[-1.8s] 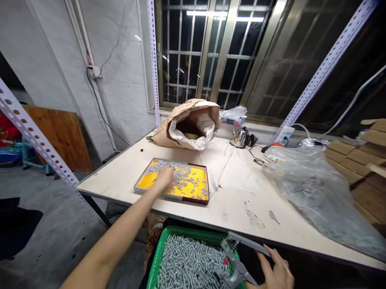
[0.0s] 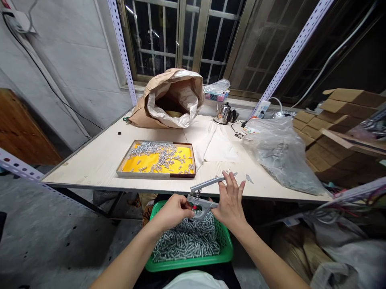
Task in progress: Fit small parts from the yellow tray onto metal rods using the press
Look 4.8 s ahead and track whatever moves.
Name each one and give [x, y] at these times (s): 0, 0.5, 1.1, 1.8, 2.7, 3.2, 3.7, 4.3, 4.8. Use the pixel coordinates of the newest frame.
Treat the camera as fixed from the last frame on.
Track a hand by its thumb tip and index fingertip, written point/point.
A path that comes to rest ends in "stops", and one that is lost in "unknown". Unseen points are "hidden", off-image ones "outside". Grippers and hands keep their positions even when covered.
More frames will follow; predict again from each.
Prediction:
gray metal hand press pliers: [204, 201] [204, 202] [202, 198] [224, 218] [208, 196] [205, 198] [202, 193] [207, 207] [226, 216]
left hand: [194, 215]/[192, 215] [198, 219]/[195, 218] [194, 198]/[195, 210] [197, 209]/[195, 210] [201, 200]/[197, 204] [200, 210]/[194, 211] [190, 192]/[193, 202] [201, 216]/[198, 222] [201, 221]/[197, 221]
right hand: [213, 197]/[216, 180] [214, 197]/[216, 183] [212, 196]/[214, 193] [235, 220]/[237, 202] [220, 196]/[221, 179] [219, 199]/[217, 183] [214, 192]/[214, 190] [218, 205]/[216, 185] [239, 218]/[239, 203]

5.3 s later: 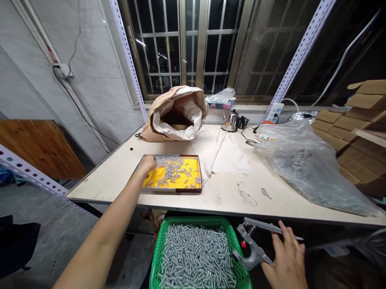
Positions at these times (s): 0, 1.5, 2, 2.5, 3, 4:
gray metal hand press pliers: [254, 246] [214, 211] [211, 218] [209, 220] stops
left hand: [161, 160]/[159, 160] [200, 221]/[193, 218] [203, 231]/[197, 229] [200, 235]/[196, 231] [197, 240]/[198, 233] [197, 218]/[196, 223]
right hand: [263, 248]/[269, 228] [227, 212]/[225, 192] [226, 219]/[223, 197] [218, 219]/[219, 198] [218, 223]/[217, 201] [219, 217]/[218, 202]

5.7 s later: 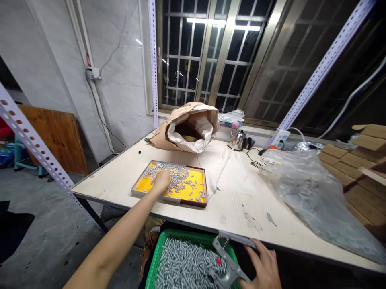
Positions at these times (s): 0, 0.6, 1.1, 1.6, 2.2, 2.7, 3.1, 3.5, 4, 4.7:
gray metal hand press pliers: hidden [213, 239] [215, 241] [216, 247] [216, 252] [214, 249] [213, 246] [209, 238] [202, 231] [223, 255]
left hand: [172, 174]/[171, 175] [206, 241]/[201, 240] [204, 249]/[201, 253] [204, 257]/[201, 262] [205, 266]/[204, 268] [204, 261]/[201, 266] [204, 258]/[200, 263] [201, 246]/[199, 253] [192, 227]/[197, 242] [195, 254]/[190, 260]

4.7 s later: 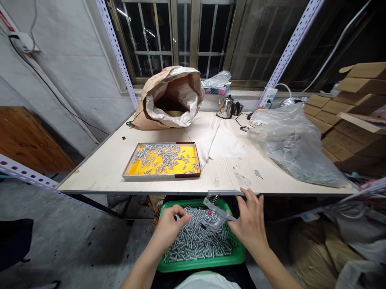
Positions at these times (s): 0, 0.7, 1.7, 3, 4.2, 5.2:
gray metal hand press pliers: [218, 212] [226, 212] [233, 224] [211, 206] [202, 207] [201, 209]
left hand: [193, 217]/[190, 223] [157, 152]/[156, 152] [173, 229]/[176, 231] [198, 213]/[196, 218] [193, 218]/[191, 221] [193, 218]/[188, 220]
right hand: [229, 209]/[234, 196] [233, 212]/[241, 199] [236, 233]/[236, 220] [226, 204]/[226, 186] [216, 205]/[214, 186] [215, 206]/[215, 188]

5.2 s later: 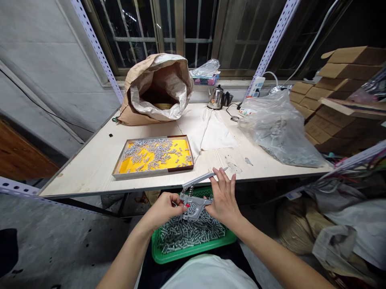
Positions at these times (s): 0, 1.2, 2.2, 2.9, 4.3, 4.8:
gray metal hand press pliers: [195, 200] [196, 203] [195, 189] [214, 204] [202, 190] [201, 190]
left hand: [188, 209]/[183, 212] [188, 216]/[188, 219] [186, 198]/[186, 211] [180, 202]/[180, 206] [193, 195]/[192, 199] [191, 195]/[190, 199]
right hand: [209, 196]/[208, 178] [208, 196]/[207, 182] [207, 184]/[208, 182] [222, 201]/[226, 188] [212, 190]/[213, 174] [211, 192]/[214, 174]

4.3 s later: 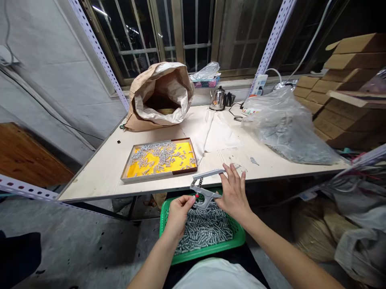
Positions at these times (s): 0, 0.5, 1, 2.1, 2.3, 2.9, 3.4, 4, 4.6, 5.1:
gray metal hand press pliers: [206, 192] [206, 192] [204, 195] [200, 194] [199, 195] [206, 208] [222, 214] [214, 195] [202, 195] [202, 200]
left hand: [197, 197]/[197, 200] [196, 197]/[195, 200] [194, 203]/[194, 207] [186, 193]/[193, 205] [195, 204]/[193, 214] [192, 213]/[189, 223] [155, 158]/[158, 158] [174, 176]/[174, 179] [196, 205]/[192, 207] [193, 213]/[191, 214]
right hand: [216, 191]/[217, 175] [216, 194]/[218, 175] [216, 196]/[216, 177] [211, 190]/[212, 187] [209, 188]/[211, 186] [222, 205]/[219, 189] [231, 209]/[232, 197] [225, 192]/[225, 178] [217, 191]/[212, 175] [214, 197]/[210, 178]

